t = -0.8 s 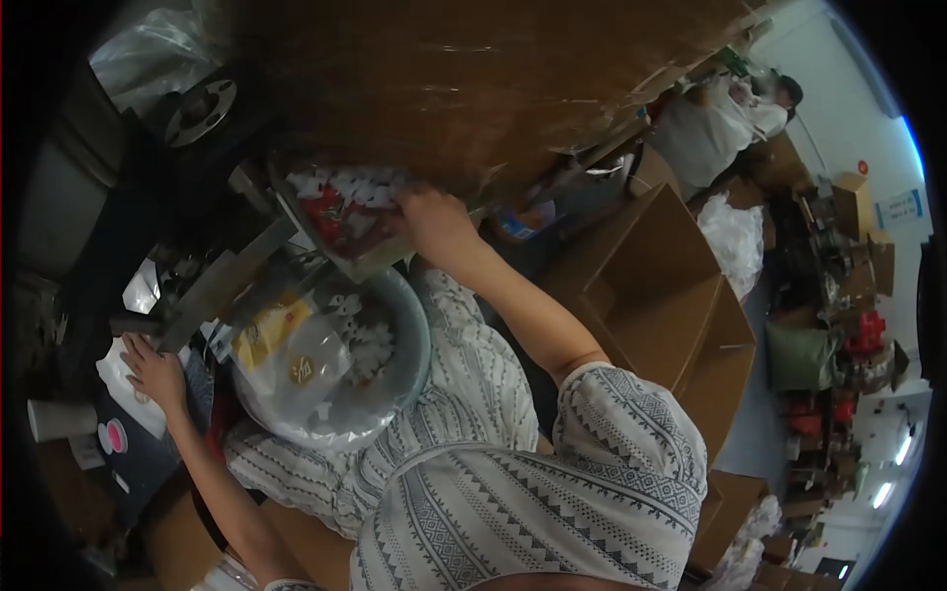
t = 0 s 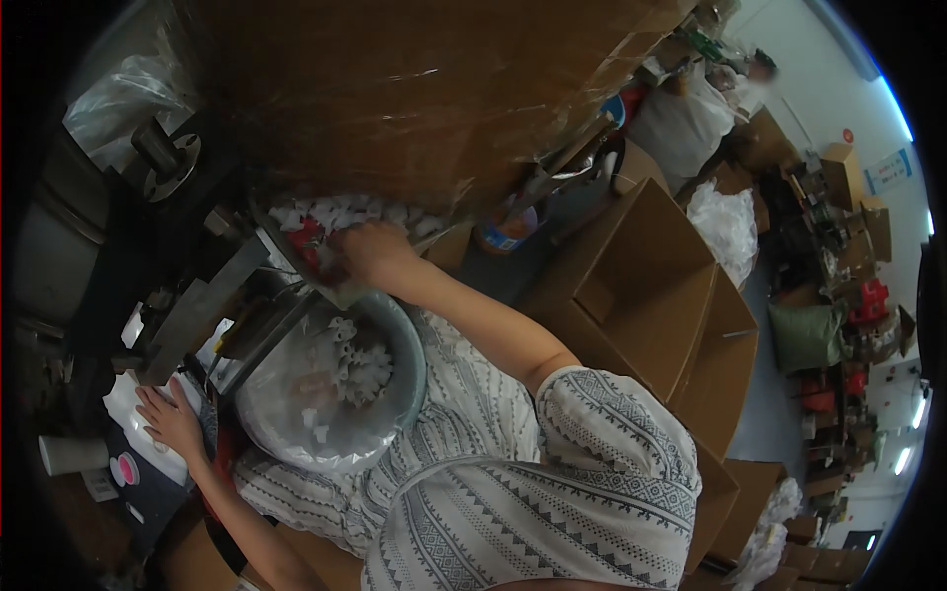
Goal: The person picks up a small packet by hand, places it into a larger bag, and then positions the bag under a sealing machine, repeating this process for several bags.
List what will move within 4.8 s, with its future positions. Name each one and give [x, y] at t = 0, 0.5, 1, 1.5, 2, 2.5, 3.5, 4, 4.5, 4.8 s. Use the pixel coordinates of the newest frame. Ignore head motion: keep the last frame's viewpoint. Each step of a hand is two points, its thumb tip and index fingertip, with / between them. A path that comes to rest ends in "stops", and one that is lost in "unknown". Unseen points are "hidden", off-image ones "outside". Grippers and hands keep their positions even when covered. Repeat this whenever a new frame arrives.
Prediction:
clear pouch with yellow label: [148, 426] [148, 426] [155, 424] [177, 434] [246, 431] [287, 438] [285, 379] hidden hidden hidden
clear pouch with yellow label: hidden hidden hidden hidden [155, 415] [155, 415] [178, 435] [257, 429] [291, 377] [285, 374]
small white plastic spout: hidden hidden hidden [339, 239] [281, 379] [280, 417] hidden hidden hidden hidden
small white plastic spout: hidden hidden hidden hidden hidden hidden [329, 247] [248, 383] hidden hidden
left hand: [173, 382]/[143, 383] [171, 383]/[142, 383] [163, 400]/[140, 392] [221, 445]/[199, 432] [250, 461]/[242, 452] [282, 449]/[276, 444] [214, 450]/[203, 449] [262, 440]/[255, 433] [241, 379]/[247, 374] [228, 441]/[197, 431]
right hand: [346, 264]/[344, 251] [348, 265]/[340, 251] [347, 263]/[337, 250] [344, 255]/[338, 229] [297, 385]/[280, 371] [291, 417]/[269, 408] [313, 269]/[310, 253] [255, 396]/[239, 377] [365, 241]/[372, 224] [353, 257]/[356, 236]

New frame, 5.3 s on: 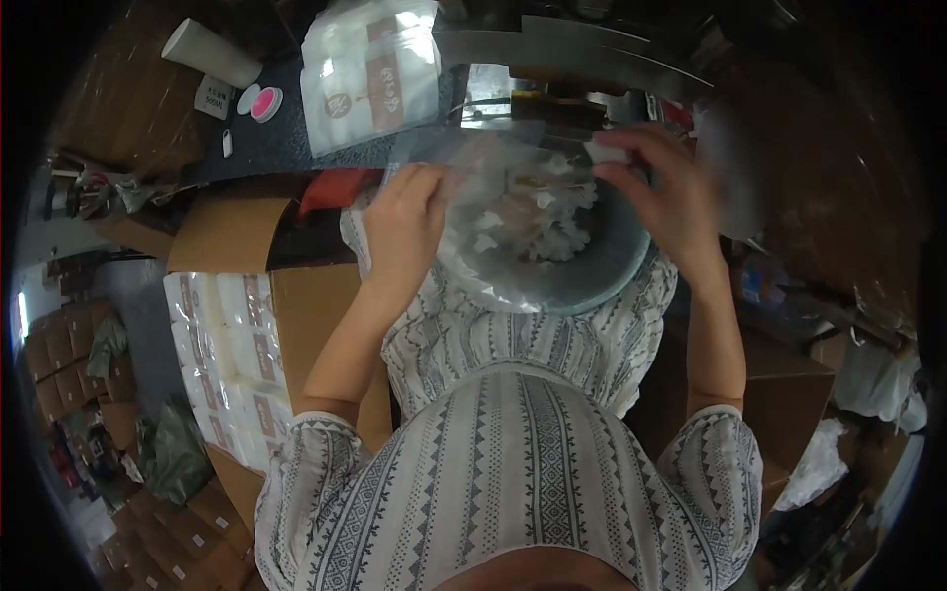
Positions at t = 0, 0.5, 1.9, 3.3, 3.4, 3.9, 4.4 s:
clear pouch with yellow label: [466, 165] [549, 188] hidden hidden hidden hidden hidden
clear pouch with yellow label: [371, 77] [371, 77] [471, 175] hidden hidden hidden hidden
clear pouch with yellow label: hidden hidden [371, 84] [478, 190] [478, 187] [541, 201] [549, 177]
small white plastic spout: [604, 151] [568, 105] hidden hidden hidden hidden hidden
small white plastic spout: hidden hidden hidden [526, 161] [540, 170] [563, 120] hidden
left hand: [442, 184]/[443, 176] [549, 163]/[548, 173] [482, 195]/[484, 186] [454, 197]/[453, 188] [482, 203]/[482, 196] [543, 173]/[539, 178] [438, 111]/[397, 78]
right hand: [605, 167]/[605, 140] [635, 153]/[639, 124] [582, 185]/[595, 163] [539, 170]/[526, 143] [552, 182]/[537, 155] [609, 147]/[607, 116] [692, 155]/[694, 128]

